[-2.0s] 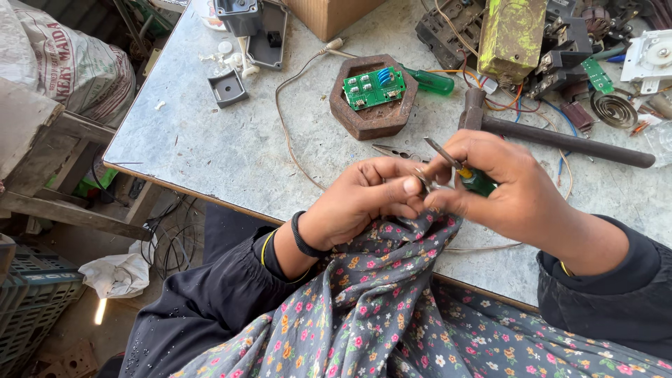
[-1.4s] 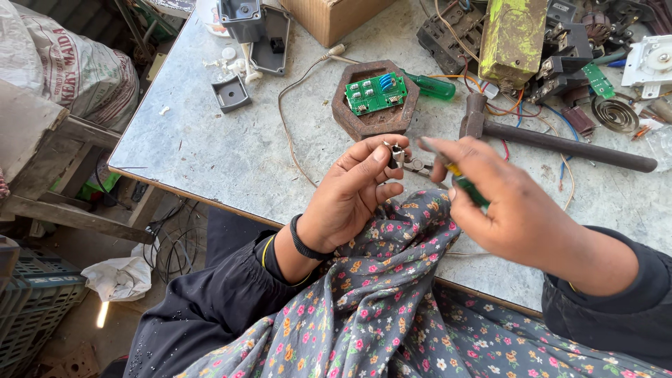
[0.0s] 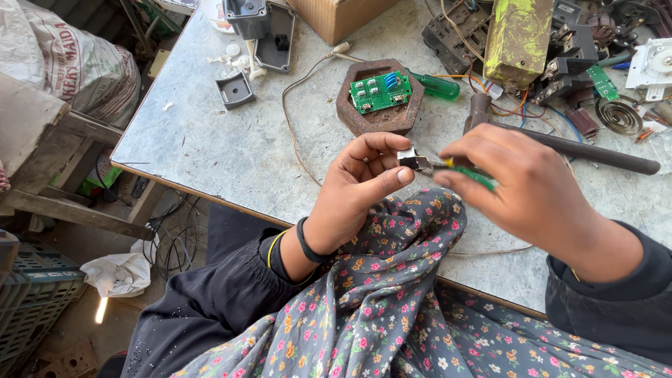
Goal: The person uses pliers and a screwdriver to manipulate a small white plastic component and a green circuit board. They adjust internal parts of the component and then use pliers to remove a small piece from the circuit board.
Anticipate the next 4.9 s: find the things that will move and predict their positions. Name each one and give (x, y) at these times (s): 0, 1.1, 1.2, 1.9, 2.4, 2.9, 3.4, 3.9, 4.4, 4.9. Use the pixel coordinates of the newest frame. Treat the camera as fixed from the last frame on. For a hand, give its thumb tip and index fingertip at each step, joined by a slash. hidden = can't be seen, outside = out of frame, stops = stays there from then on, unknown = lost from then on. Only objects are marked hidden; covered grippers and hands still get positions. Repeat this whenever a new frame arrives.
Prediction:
screwdriver with green handle and yellow collar: (454, 165) (424, 194) stops
small black and silver-white connector component: (408, 159) (436, 179) (436, 182) (456, 162) (437, 179) (429, 185) (428, 186) (432, 186) (441, 194) (440, 200)
left hand: (407, 177)/(406, 145) (422, 201)/(420, 165) (422, 198)/(421, 170) (415, 214)/(403, 187) (416, 199)/(415, 168) (410, 200)/(413, 173) (409, 204)/(413, 179) (417, 203)/(419, 176) (419, 206)/(426, 182) (405, 185)/(414, 174)
right hand: (443, 184)/(451, 157) (446, 194)/(454, 187) (446, 194)/(455, 189) (468, 176)/(466, 176) (446, 193)/(454, 190) (438, 204)/(441, 192) (441, 204)/(439, 192) (445, 206)/(448, 195) (454, 213)/(455, 205) (460, 213)/(455, 208)

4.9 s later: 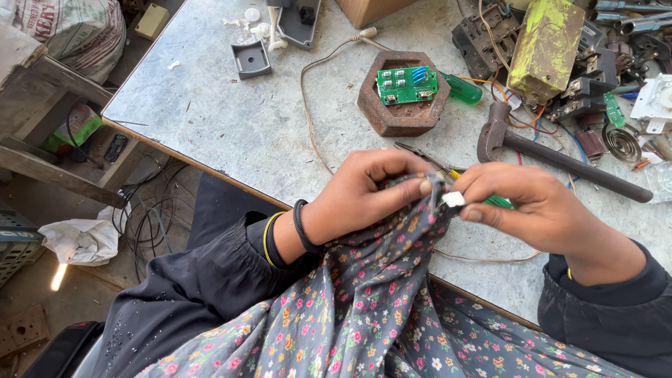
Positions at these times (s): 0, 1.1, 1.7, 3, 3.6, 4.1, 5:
screwdriver with green handle and yellow collar: (462, 178) (462, 178) (463, 181) (475, 183) (471, 179) (470, 175) (489, 180)
small black and silver-white connector component: (453, 202) (426, 174) (427, 167) (408, 140) (403, 136) (393, 132) (426, 171)
left hand: (422, 183)/(431, 173) (423, 196)/(420, 165) (422, 190)/(432, 154) (394, 149)/(412, 121) (384, 141)/(398, 119) (382, 134)/(401, 112) (419, 193)/(422, 147)
right hand: (472, 217)/(467, 212) (453, 192)/(451, 175) (475, 192)/(480, 179) (479, 200)/(467, 160) (478, 198)/(463, 158) (480, 195)/(455, 159) (457, 197)/(462, 166)

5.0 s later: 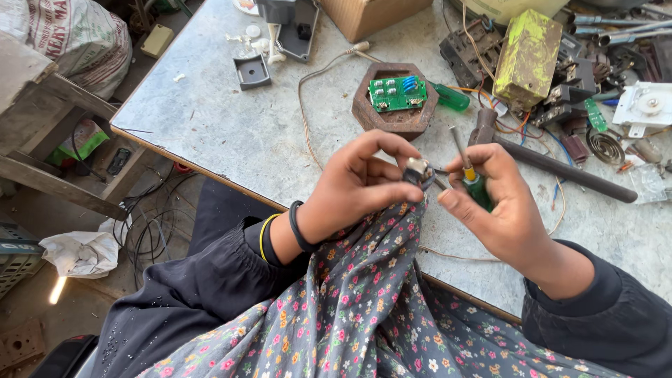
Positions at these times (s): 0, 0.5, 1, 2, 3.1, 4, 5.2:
screwdriver with green handle and yellow collar: (470, 174) (455, 185) (460, 170) (427, 184) (426, 193) (442, 183) (427, 200)
small black and silver-white connector component: (418, 173) (423, 190) (414, 165) (385, 132) (377, 141) (392, 130) (370, 157)
left hand: (412, 194)/(414, 151) (417, 209)/(427, 173) (404, 182)/(412, 151) (368, 137)/(372, 120) (376, 155)/(372, 138) (371, 203)/(360, 175) (377, 176)/(374, 137)
right hand: (448, 197)/(453, 168) (438, 204)/(435, 187) (442, 198)/(436, 169) (437, 204)/(416, 165) (437, 202)/(406, 174) (445, 204)/(427, 166) (430, 220)/(416, 179)

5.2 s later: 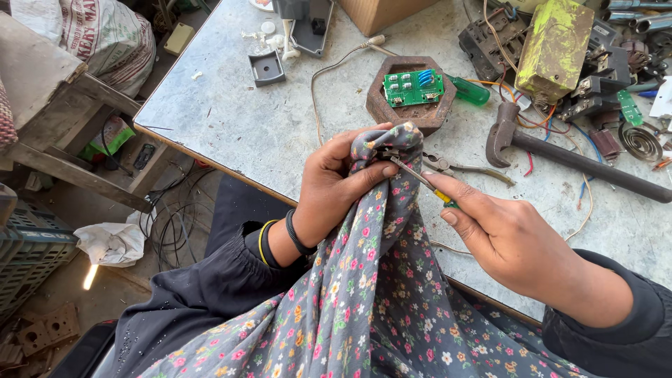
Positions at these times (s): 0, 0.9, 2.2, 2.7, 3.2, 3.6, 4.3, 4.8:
screwdriver with green handle and yellow collar: (442, 196) (427, 196) (387, 198) (424, 167) (422, 173) (431, 163) (466, 174) (462, 178)
small black and silver-white connector component: (384, 152) hidden hidden (389, 145) (390, 147) (391, 149) (429, 169) (429, 177)
left hand: (391, 172)/(388, 132) (363, 145)/(388, 130) (340, 132)/(373, 163) (399, 160)/(401, 121) (385, 156)/(387, 141) (388, 165)/(394, 152) (415, 190)/(415, 153) (419, 197)/(419, 149)
right hand: (446, 217)/(431, 175) (435, 219)/(419, 174) (388, 212)/(375, 186) (421, 183)/(415, 144) (421, 192)/(415, 150) (434, 177)/(428, 135) (436, 188)/(446, 165) (442, 180)/(448, 169)

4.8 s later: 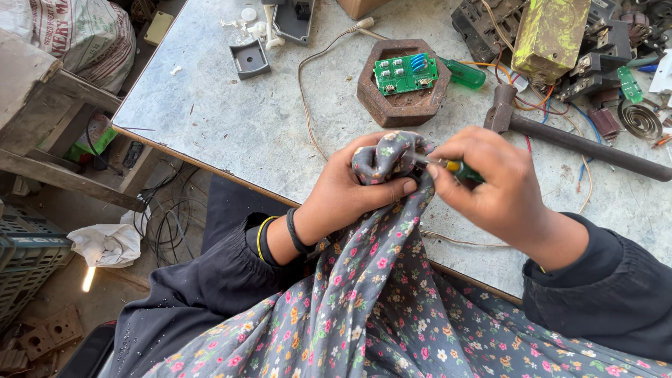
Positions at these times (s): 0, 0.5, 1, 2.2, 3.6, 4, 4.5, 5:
screwdriver with green handle and yellow collar: (453, 167) (454, 142) (458, 127) (416, 188) (402, 164) (448, 131) (418, 160) outside
small black and silver-white connector component: (419, 167) (419, 154) (424, 148) (368, 130) (345, 141) (326, 45) hidden hidden
left hand: (410, 188)/(408, 138) (400, 166)/(394, 109) (394, 165)/(379, 102) (369, 142)/(370, 112) (340, 154)/(332, 132) (326, 62)/(320, 28) outside (359, 20)/(361, 7)
right hand: (432, 170)/(438, 158) (437, 148)/(444, 142) (445, 138)/(441, 139) (415, 209)/(408, 192) (401, 179)/(390, 157) (429, 148)/(427, 127) (414, 172)/(411, 151) outside

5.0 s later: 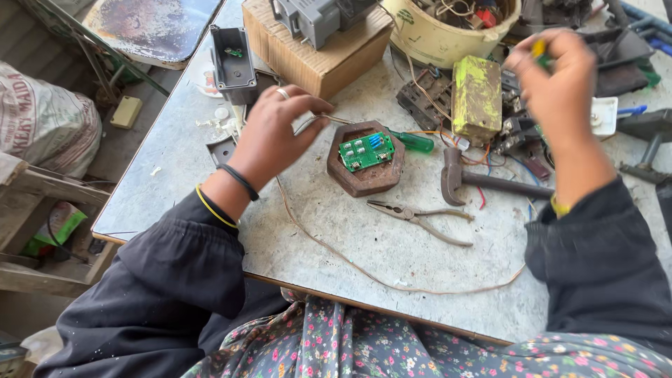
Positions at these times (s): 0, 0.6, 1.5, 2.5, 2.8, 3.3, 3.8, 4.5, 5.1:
screwdriver with green handle and yellow collar: (540, 50) hidden hidden (500, 60) (502, 68) (499, 66) (505, 69) (527, 46) (529, 42)
left hand: (326, 120)/(326, 109) (354, 148)/(354, 120) (354, 150)/(351, 130) (351, 156)/(351, 131) (352, 154)/(352, 130) (354, 154)/(354, 131) (353, 155)/(353, 133) (350, 155)/(350, 135) (346, 156)/(347, 135)
right hand: (510, 58)/(519, 57) (510, 26)/(518, 24) (525, 34)/(533, 37) (506, 68)/(506, 51) (495, 74)/(495, 60) (497, 71)/(495, 56) (497, 83)/(499, 62) (518, 50)/(520, 42) (545, 56)/(535, 51)

